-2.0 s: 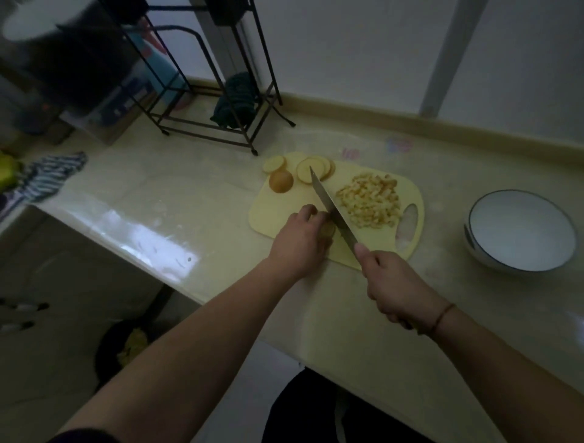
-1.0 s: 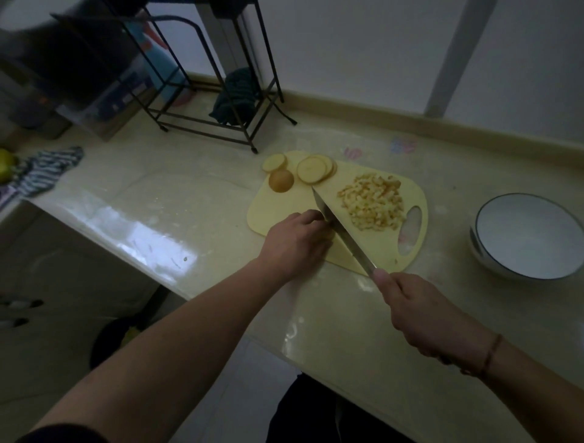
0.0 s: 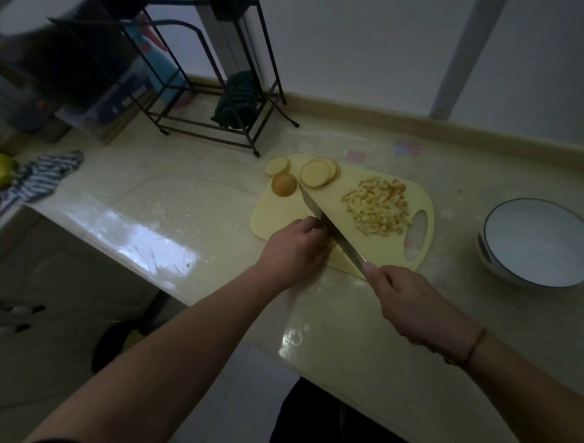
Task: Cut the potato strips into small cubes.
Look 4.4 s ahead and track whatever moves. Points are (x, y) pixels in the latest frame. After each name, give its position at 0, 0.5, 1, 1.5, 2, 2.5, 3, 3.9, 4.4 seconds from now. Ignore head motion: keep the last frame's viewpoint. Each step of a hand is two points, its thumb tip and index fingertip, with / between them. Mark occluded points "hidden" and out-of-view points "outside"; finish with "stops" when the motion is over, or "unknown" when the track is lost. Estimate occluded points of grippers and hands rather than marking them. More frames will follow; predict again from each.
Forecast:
steel cleaver: (339, 239) (350, 247) (345, 233) (343, 240) (348, 252) (349, 236) (337, 244) (338, 238) (334, 246)
right hand: (364, 259)/(381, 297) (376, 274)/(390, 313) (370, 247)/(380, 285) (370, 261)/(386, 297) (382, 284)/(390, 318) (377, 247)/(387, 285) (363, 267)/(381, 304) (362, 252)/(376, 289) (363, 268)/(381, 307)

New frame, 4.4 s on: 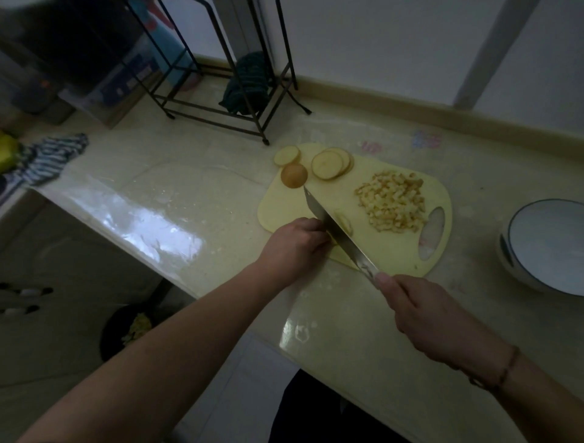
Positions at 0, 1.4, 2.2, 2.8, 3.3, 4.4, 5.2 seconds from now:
steel cleaver: (347, 244) (339, 243) (336, 237) (337, 246) (345, 265) (396, 240) (360, 224)
potato strips: (341, 226) (341, 226) (341, 226) (341, 226) (329, 228) (343, 237) (322, 216)
left hand: (330, 242)/(330, 239) (323, 242)/(324, 239) (325, 242)/(326, 240) (285, 240)/(291, 237) (331, 252)/(321, 240) (328, 240)/(344, 226) (317, 230)/(307, 210)
right hand: (378, 270)/(394, 310) (369, 269)/(389, 305) (362, 254)/(378, 291) (370, 279)/(387, 305) (346, 288)/(368, 295) (425, 272)/(426, 311) (379, 256)/(384, 295)

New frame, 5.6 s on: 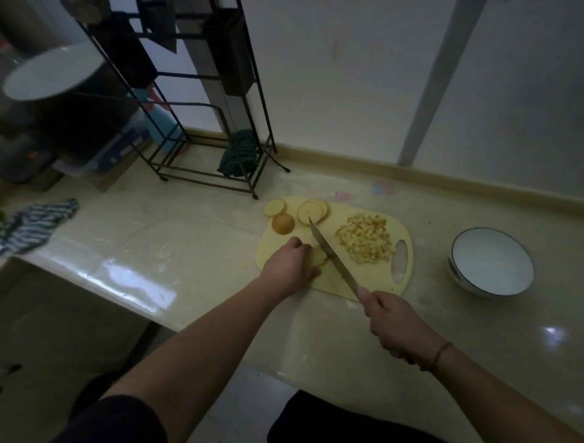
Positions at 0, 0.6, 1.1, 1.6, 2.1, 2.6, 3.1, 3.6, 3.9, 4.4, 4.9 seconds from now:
steel cleaver: (339, 266) (338, 264) (342, 260) (341, 260) (341, 264) (340, 264) (331, 257) (342, 253) (332, 259) (333, 265) (332, 257)
left hand: (320, 267)/(309, 244) (312, 271)/(314, 252) (321, 271)/(315, 255) (321, 267)/(322, 259) (322, 265)/(320, 261) (322, 265)/(321, 262) (322, 265)/(321, 262) (322, 263)/(320, 261) (317, 265)/(314, 259) (318, 264)/(315, 265) (320, 263)/(315, 265)
right hand: (360, 285)/(370, 313) (356, 283)/(367, 311) (365, 281)/(382, 309) (362, 281)/(378, 308) (362, 287)/(380, 314) (363, 288)/(380, 315) (350, 281)/(362, 305) (365, 271)/(373, 302) (354, 281)/(367, 312) (356, 294)/(363, 321) (355, 277)/(363, 305)

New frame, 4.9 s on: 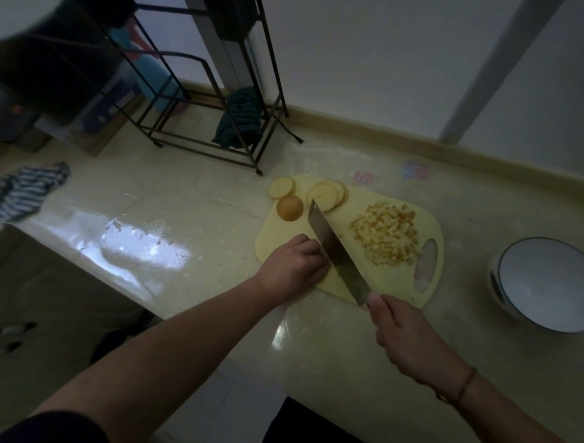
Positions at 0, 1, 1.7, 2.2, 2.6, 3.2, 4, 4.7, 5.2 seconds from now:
steel cleaver: (344, 262) (340, 270) (344, 279) (354, 270) (339, 273) (343, 283) (351, 269) (340, 270) (334, 263)
left hand: (329, 262)/(323, 262) (323, 270)/(319, 263) (322, 268)/(317, 271) (323, 266)/(320, 267) (318, 267)/(313, 270) (321, 268)/(315, 270) (324, 265)/(322, 264) (321, 266)/(316, 265) (322, 266)/(323, 262)
right hand: (370, 292)/(376, 325) (367, 303)/(383, 334) (374, 317)/(388, 348) (380, 294)/(393, 327) (371, 307)/(384, 339) (377, 319)/(385, 347) (379, 294)/(396, 325) (373, 304)/(390, 336) (356, 295)/(371, 324)

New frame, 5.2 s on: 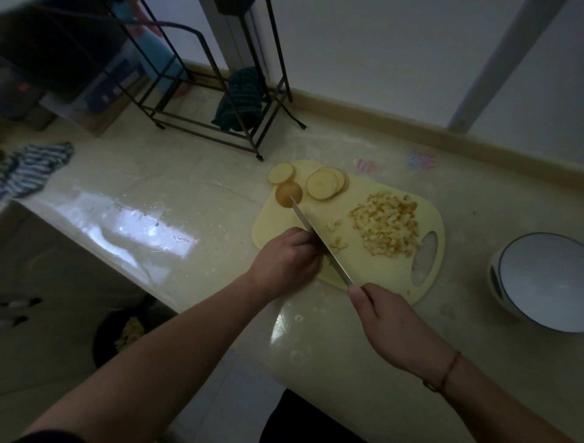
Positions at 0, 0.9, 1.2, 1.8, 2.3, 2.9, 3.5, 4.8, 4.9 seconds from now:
steel cleaver: (328, 250) (325, 260) (326, 261) (336, 253) (317, 254) (316, 251) (347, 246) (386, 269) (386, 269)
potato strips: (332, 239) (332, 239) (332, 239) (332, 239) (332, 239) (332, 239) (332, 239) (366, 251) (368, 251)
left hand: (317, 254)/(319, 251) (311, 255)/(310, 253) (313, 256)/(314, 253) (314, 254)/(309, 256) (303, 258)/(301, 257) (309, 255)/(308, 254) (323, 247)/(321, 245) (366, 266)/(362, 250) (366, 263)/(362, 247)
right hand: (349, 283)/(362, 314) (357, 296)/(369, 325) (357, 298)/(369, 327) (363, 278)/(375, 310) (348, 287)/(362, 319) (339, 285)/(351, 311) (376, 275)/(385, 307) (400, 312)/(407, 289) (400, 313)/(407, 288)

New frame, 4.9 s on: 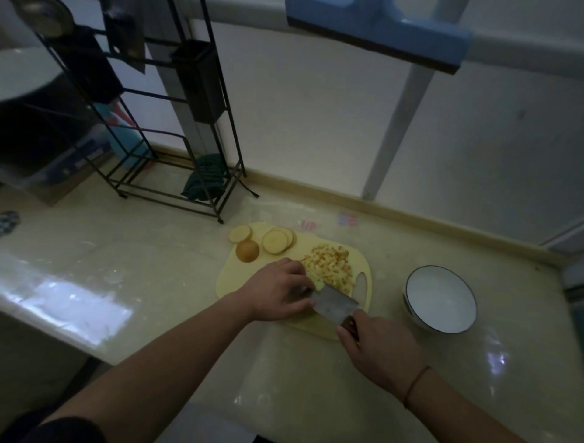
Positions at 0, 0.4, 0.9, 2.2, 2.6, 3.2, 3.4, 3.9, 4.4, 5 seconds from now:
steel cleaver: (330, 301) (330, 303) (332, 306) (312, 308) (330, 297) (326, 297) (326, 296) (335, 299) (306, 303) (299, 305)
round potato slice: (275, 241) (275, 241) (275, 241) (275, 239) (284, 239) (287, 240) (287, 241) (275, 274) (275, 292) (286, 295)
left hand: (316, 300)/(311, 288) (317, 290)/(316, 279) (325, 302)/(322, 285) (270, 252)/(280, 220) (289, 251)/(289, 219) (289, 245)/(294, 230) (291, 235)/(295, 230) (271, 264)/(275, 254) (274, 304)/(270, 277) (279, 309)/(280, 298)
right hand: (343, 331)/(348, 316) (336, 323)/(350, 315) (333, 326)/(347, 318) (337, 327)/(339, 358) (355, 315)/(351, 345) (347, 321)/(341, 348) (348, 320)/(341, 348) (355, 332)/(348, 360) (326, 329)/(329, 356) (320, 329)/(334, 354)

